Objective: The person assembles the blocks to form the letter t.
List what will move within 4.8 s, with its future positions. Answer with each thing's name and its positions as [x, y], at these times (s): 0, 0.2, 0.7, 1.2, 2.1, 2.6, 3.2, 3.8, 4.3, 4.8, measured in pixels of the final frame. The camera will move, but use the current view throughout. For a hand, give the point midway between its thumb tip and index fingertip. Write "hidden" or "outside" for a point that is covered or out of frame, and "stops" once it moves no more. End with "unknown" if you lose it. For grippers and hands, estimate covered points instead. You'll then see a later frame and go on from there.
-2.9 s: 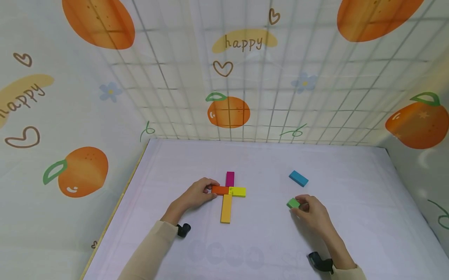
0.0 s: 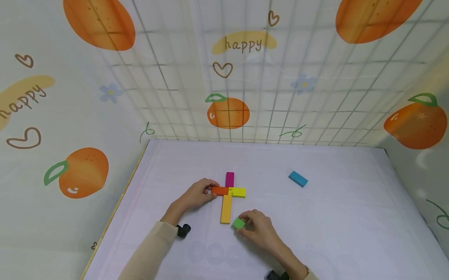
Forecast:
green square block: [239, 224] [236, 227] [233, 231] stops
right hand: [236, 224] [234, 227] [230, 231] [228, 231] [227, 230] [228, 229] [248, 217] [269, 202] [286, 188] [296, 177]

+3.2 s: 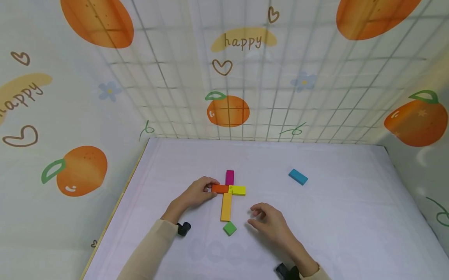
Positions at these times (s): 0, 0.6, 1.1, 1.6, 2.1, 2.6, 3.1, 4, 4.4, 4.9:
blue rectangular block: [298, 177] [298, 177] [298, 177] [298, 176] [298, 177] [298, 176] [298, 176] [294, 179] [289, 183] [282, 189]
right hand: [248, 215] [269, 200] [286, 186] [296, 175] [299, 172] [297, 174] [297, 176] [294, 179] [288, 182] [281, 188]

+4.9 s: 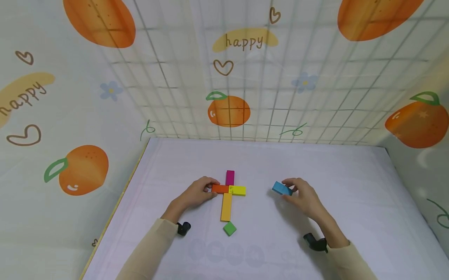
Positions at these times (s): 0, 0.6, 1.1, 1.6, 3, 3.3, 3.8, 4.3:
blue rectangular block: [282, 189] [274, 197] [265, 205] [257, 215] [246, 235] stops
right hand: [281, 189] [272, 197] [263, 206] [254, 216] [244, 235] stops

